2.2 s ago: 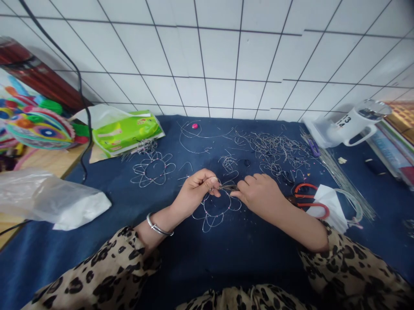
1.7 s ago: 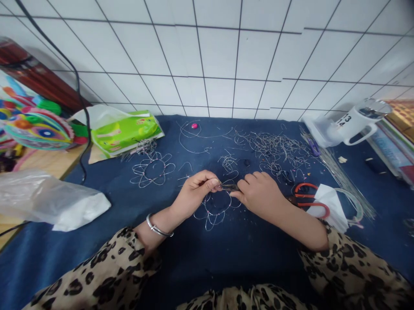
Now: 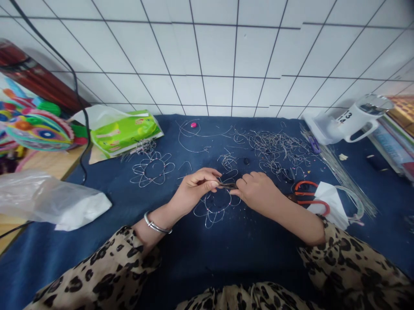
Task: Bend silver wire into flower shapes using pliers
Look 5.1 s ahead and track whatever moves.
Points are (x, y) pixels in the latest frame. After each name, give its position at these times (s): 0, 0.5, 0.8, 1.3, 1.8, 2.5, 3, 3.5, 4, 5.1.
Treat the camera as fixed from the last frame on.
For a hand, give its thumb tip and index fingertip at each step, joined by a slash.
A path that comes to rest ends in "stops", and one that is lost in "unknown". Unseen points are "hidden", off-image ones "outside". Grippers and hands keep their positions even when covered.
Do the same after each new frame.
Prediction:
yellow-handled pliers: (234, 186) (234, 186) (234, 186) (236, 185) (236, 187) (237, 187) (237, 186) (237, 185) (237, 185) (244, 180)
silver wire flower: (217, 202) (217, 202) (217, 202) (218, 201) (220, 201) (221, 201) (221, 198) (221, 197) (221, 197) (215, 193)
left hand: (218, 183)/(219, 186) (217, 183)/(219, 185) (218, 182)/(219, 186) (216, 180)/(218, 181) (215, 184)/(218, 184) (216, 188)/(220, 187) (217, 191)/(220, 188) (217, 191)/(220, 188) (217, 191)/(220, 188) (210, 172)/(212, 173)
right hand: (232, 193)/(243, 189) (232, 193)/(244, 189) (232, 193)/(244, 189) (233, 192)/(245, 188) (236, 193)/(248, 192) (237, 192)/(247, 191) (236, 191)/(247, 189) (236, 190)/(247, 188) (236, 191)/(247, 189) (236, 181)/(248, 184)

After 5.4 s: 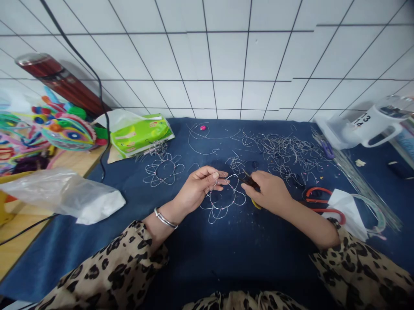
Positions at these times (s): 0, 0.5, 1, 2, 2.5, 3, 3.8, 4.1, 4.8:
yellow-handled pliers: (253, 183) (252, 182) (248, 183) (243, 194) (243, 194) (243, 193) (245, 193) (245, 194) (259, 179)
short silver wire piece: hidden (203, 165) (221, 182) (215, 180) (218, 183) (221, 184) hidden hidden hidden
left hand: (219, 175)/(222, 175) (207, 167)/(208, 160) (217, 182)/(221, 180) (212, 176)/(212, 175) (215, 180)/(216, 182) (217, 185)/(219, 184) (218, 198)/(225, 195) (207, 189)/(216, 187) (184, 168)/(188, 168)
right hand: (246, 184)/(256, 188) (246, 182)/(253, 189) (243, 184)/(253, 188) (243, 196)/(245, 196) (243, 196)/(244, 197) (244, 196)/(244, 196) (245, 195)/(243, 196) (244, 197)/(240, 194) (251, 182)/(246, 171)

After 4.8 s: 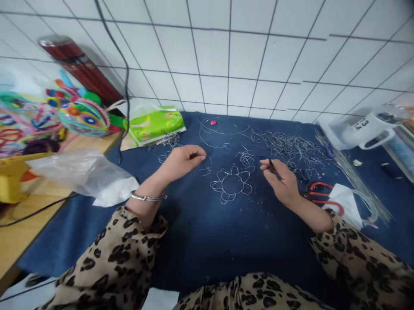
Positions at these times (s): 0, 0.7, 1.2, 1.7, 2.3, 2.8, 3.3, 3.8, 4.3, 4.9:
yellow-handled pliers: (274, 170) (278, 164) (277, 163) (274, 177) (267, 189) (268, 187) (267, 186) (264, 188) stops
short silver wire piece: hidden hidden hidden (247, 178) (249, 192) (249, 194) (248, 195) (245, 196) stops
left hand: (203, 158)/(206, 158) (201, 158)/(200, 158) (203, 160)/(200, 161) (232, 181)/(232, 181) (247, 198)/(245, 193) (249, 202)/(246, 192) (250, 203)/(245, 194) (248, 203)/(245, 197) (221, 175)/(223, 176) (206, 168)/(204, 168)
right hand: (267, 173)/(262, 163) (274, 163)/(264, 162) (274, 164)/(264, 163) (263, 179)/(258, 181) (256, 191)/(249, 193) (255, 191)/(251, 192) (252, 190)/(249, 192) (250, 193)/(249, 198) (248, 193)/(247, 197) (248, 192)/(245, 194)

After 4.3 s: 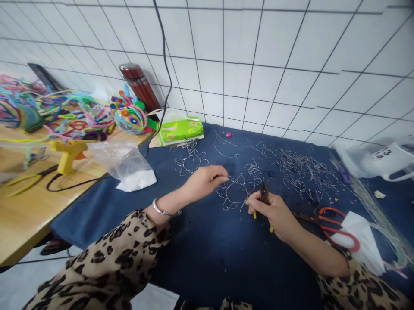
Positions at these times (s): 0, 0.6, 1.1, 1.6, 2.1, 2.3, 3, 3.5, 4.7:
yellow-handled pliers: (265, 199) (264, 197) (220, 168) (253, 188) (281, 202) (275, 202) (275, 203) (280, 200) (269, 213)
short silver wire piece: (244, 204) (244, 202) (241, 194) (237, 185) (265, 204) (260, 206) (261, 206) (259, 200) (260, 197)
left hand: (227, 179)/(228, 181) (214, 172)/(212, 172) (193, 147)/(198, 144) (235, 187)/(236, 187) (265, 205)/(261, 203) (261, 205)/(257, 204) (262, 208)/(257, 207) (258, 197)/(253, 199) (254, 199)/(254, 196)
right hand: (250, 200)/(248, 205) (250, 198)/(247, 202) (210, 170)/(211, 172) (240, 190)/(239, 193) (269, 204)/(267, 208) (264, 203)/(262, 207) (265, 203)/(262, 208) (275, 194)/(267, 205) (265, 207)/(263, 224)

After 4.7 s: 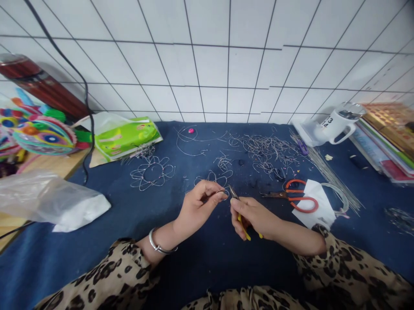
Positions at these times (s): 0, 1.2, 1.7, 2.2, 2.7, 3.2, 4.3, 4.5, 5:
short silver wire piece: (227, 191) (224, 192) (224, 192) (225, 192) (222, 194) stops
right hand: (233, 200)/(235, 217) (229, 210)/(234, 231) (228, 209)/(235, 232) (228, 208)/(236, 230) (228, 211)/(237, 220) (236, 211)/(244, 209) (231, 210)/(244, 218) stops

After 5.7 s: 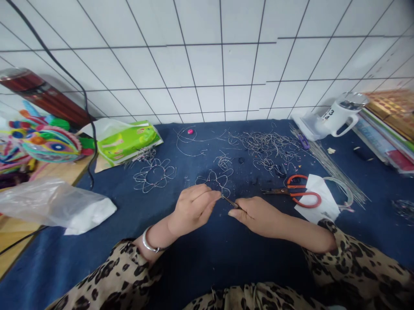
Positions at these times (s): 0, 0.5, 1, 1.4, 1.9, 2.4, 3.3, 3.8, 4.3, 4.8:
left hand: (214, 199)/(221, 196) (212, 199)/(220, 197) (212, 198)/(218, 197) (212, 198)/(218, 197) (215, 193)/(218, 193) (212, 192)/(215, 190) (214, 197)/(217, 195) (215, 197)/(218, 195) (216, 200)/(221, 197) (213, 193)/(216, 191)
right hand: (231, 211)/(242, 217) (229, 217)/(243, 230) (229, 215)/(242, 222) (229, 217)/(243, 221) (229, 213)/(242, 221) (230, 208)/(240, 219) (226, 215)/(237, 228) stops

